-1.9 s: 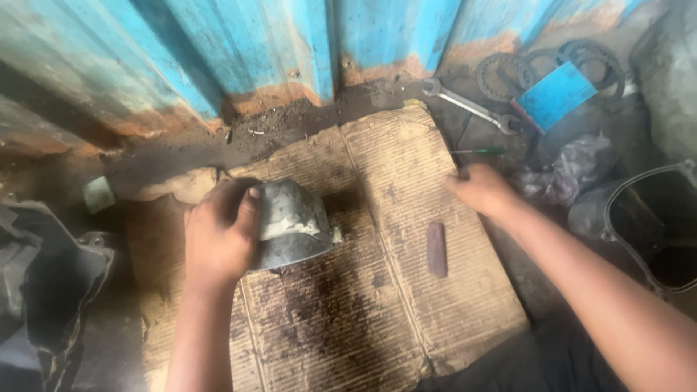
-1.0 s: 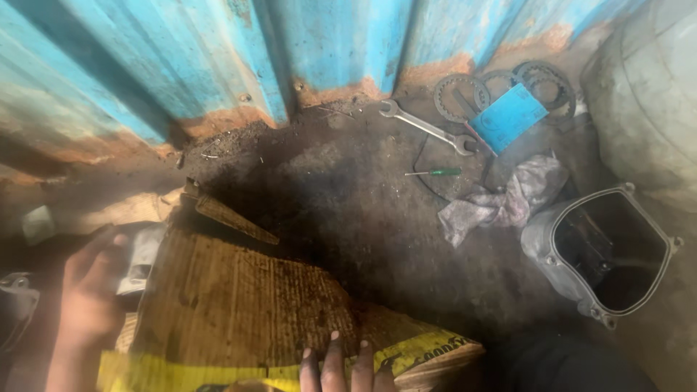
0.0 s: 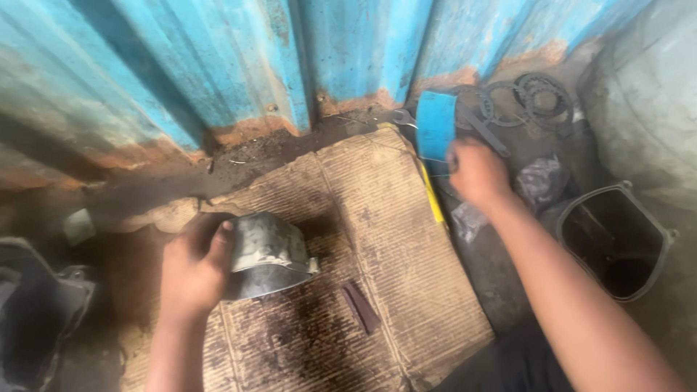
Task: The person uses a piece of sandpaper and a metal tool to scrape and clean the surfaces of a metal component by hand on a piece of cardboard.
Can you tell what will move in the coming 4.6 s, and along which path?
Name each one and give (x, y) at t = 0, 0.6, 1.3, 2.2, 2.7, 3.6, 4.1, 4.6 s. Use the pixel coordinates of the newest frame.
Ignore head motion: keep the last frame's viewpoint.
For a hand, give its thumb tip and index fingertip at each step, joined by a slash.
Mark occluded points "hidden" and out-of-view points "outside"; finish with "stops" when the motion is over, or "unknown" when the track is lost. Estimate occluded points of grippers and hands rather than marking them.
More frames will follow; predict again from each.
flat metal scraper blade: (482, 133) (483, 128) (483, 124) (331, 276) (322, 254) (365, 260) (365, 261) (366, 268)
blue plastic sheet: (437, 125) (460, 124) (423, 146) stops
left hand: (227, 226)/(230, 218) (229, 225)/(228, 219) (229, 221)/(234, 215) (242, 232)/(233, 226) (231, 227)/(230, 216) (243, 230)/(237, 221) (255, 230)/(245, 229) (254, 229)/(243, 227)
right hand: (463, 168)/(457, 162) (491, 149)/(500, 143) (477, 145)/(489, 138) (367, 275)/(340, 258) (327, 252)/(344, 248) (324, 263)/(339, 261) (323, 260)/(342, 262) (326, 266)/(341, 267)

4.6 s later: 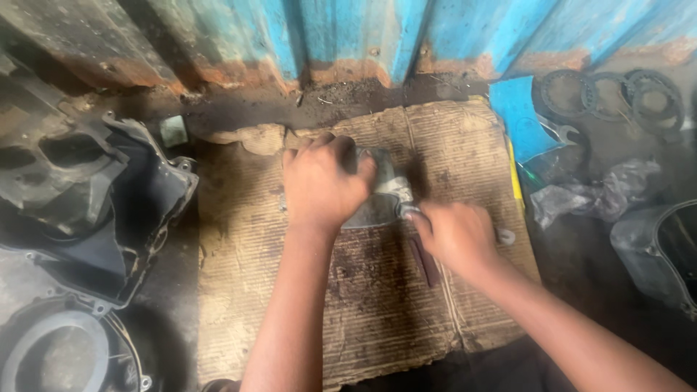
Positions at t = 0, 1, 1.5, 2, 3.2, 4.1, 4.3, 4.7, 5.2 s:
flat metal scraper blade: (457, 223) (448, 226) (461, 231) (465, 231) (462, 234) (430, 222) (430, 222) (430, 220) (433, 217)
right hand: (413, 214)/(425, 219) (407, 210)/(423, 217) (410, 218)/(425, 227) (409, 218)/(428, 231) (413, 223)/(428, 226) (422, 225)/(421, 218) (424, 229)/(424, 225) (424, 225)/(424, 221) (427, 223)/(425, 216)

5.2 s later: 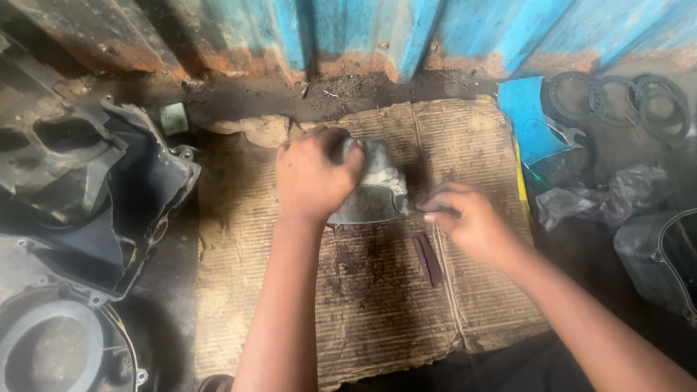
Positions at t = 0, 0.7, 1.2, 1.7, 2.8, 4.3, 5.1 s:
grey metal cover: (365, 182) (368, 184) (367, 182) (367, 182) (383, 185) (367, 185) (377, 187)
folded maroon sandpaper: (428, 259) (428, 259) (428, 259) (431, 201) (422, 207) (447, 189) (421, 211)
flat metal scraper blade: (438, 210) (427, 212) (482, 218) stops
left hand: (359, 146)/(348, 138) (364, 152)/(351, 141) (361, 149)/(349, 140) (366, 151)/(354, 140) (378, 156)/(356, 159) (366, 152)/(355, 140) (379, 153)/(362, 157)
right hand: (427, 217)/(425, 210) (421, 218)/(422, 212) (424, 256)/(449, 242) (408, 201)/(416, 195) (409, 200)/(415, 200) (427, 200)/(429, 187) (422, 232)/(413, 218)

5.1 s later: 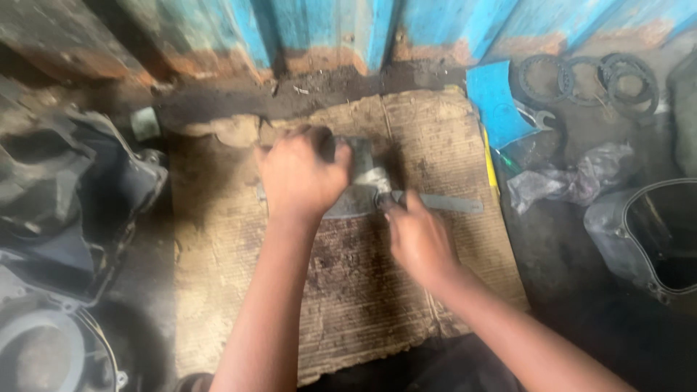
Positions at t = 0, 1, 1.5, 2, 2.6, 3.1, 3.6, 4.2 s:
left hand: (343, 148)/(329, 153) (336, 141)/(324, 148) (344, 146)/(323, 148) (302, 100)/(256, 58) (321, 142)/(307, 154) (333, 141)/(314, 149) (334, 141)/(316, 153) (327, 144)/(314, 149)
right hand: (397, 223)/(388, 210) (402, 223)/(390, 201) (393, 213)/(390, 201) (399, 217)/(394, 208) (392, 213)/(385, 205) (393, 196)/(392, 194) (400, 215)/(395, 209) (419, 228)/(407, 215)

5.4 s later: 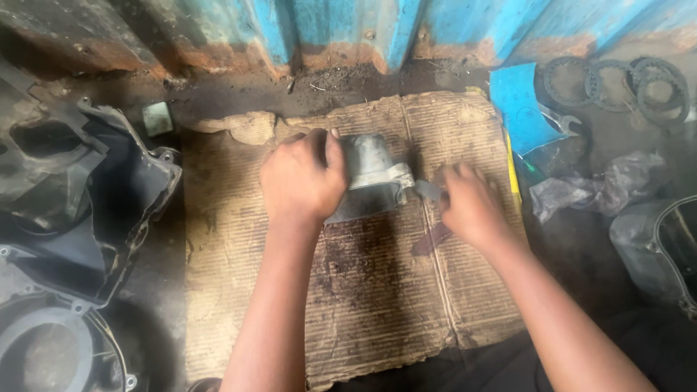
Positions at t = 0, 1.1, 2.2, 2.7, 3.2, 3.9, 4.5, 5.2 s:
grey metal cover: (362, 177) (413, 182) (342, 169) (352, 169) (347, 167) (344, 165) (340, 165) (341, 170)
folded maroon sandpaper: (431, 240) (431, 240) (416, 193) (413, 177) (430, 172) (401, 205) (409, 200) (407, 200)
flat metal scraper blade: (441, 195) hidden hidden (473, 211) stops
left hand: (332, 135)/(328, 148) (406, 144)/(375, 154) (309, 120)/(303, 129) (327, 124)/(314, 130) (309, 125)/(303, 126) (314, 123)/(305, 123) (312, 126)/(301, 129) (316, 136)/(308, 132)
right hand: (447, 202)/(445, 182) (460, 142)/(430, 141) (415, 176)/(406, 190) (404, 184)/(415, 167) (423, 176)/(421, 158) (401, 178)/(394, 197) (398, 167)/(395, 177) (399, 178)/(388, 178)

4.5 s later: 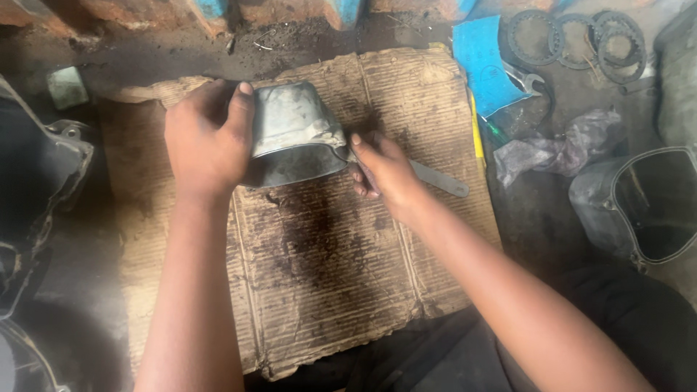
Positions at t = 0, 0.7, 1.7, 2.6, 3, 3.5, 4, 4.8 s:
grey metal cover: (289, 135) (291, 145) (289, 141) (293, 148) (296, 140) (296, 138) (299, 139) (304, 139)
folded maroon sandpaper: (365, 172) (365, 180) (364, 180) (366, 162) (375, 162) (374, 179) (371, 148) (365, 140)
left hand: (246, 87)/(236, 92) (252, 99)/(244, 96) (250, 93)/(244, 89) (254, 97)/(249, 89) (260, 98)/(251, 90) (260, 95)/(255, 91) (261, 95)/(255, 95) (264, 96)/(261, 93)
right hand: (353, 136)/(351, 147) (355, 149)/(344, 149) (355, 150)/(352, 138) (361, 153)/(375, 131) (363, 155)/(352, 150) (361, 158)/(353, 152) (358, 149)/(359, 157) (360, 143)/(355, 140)

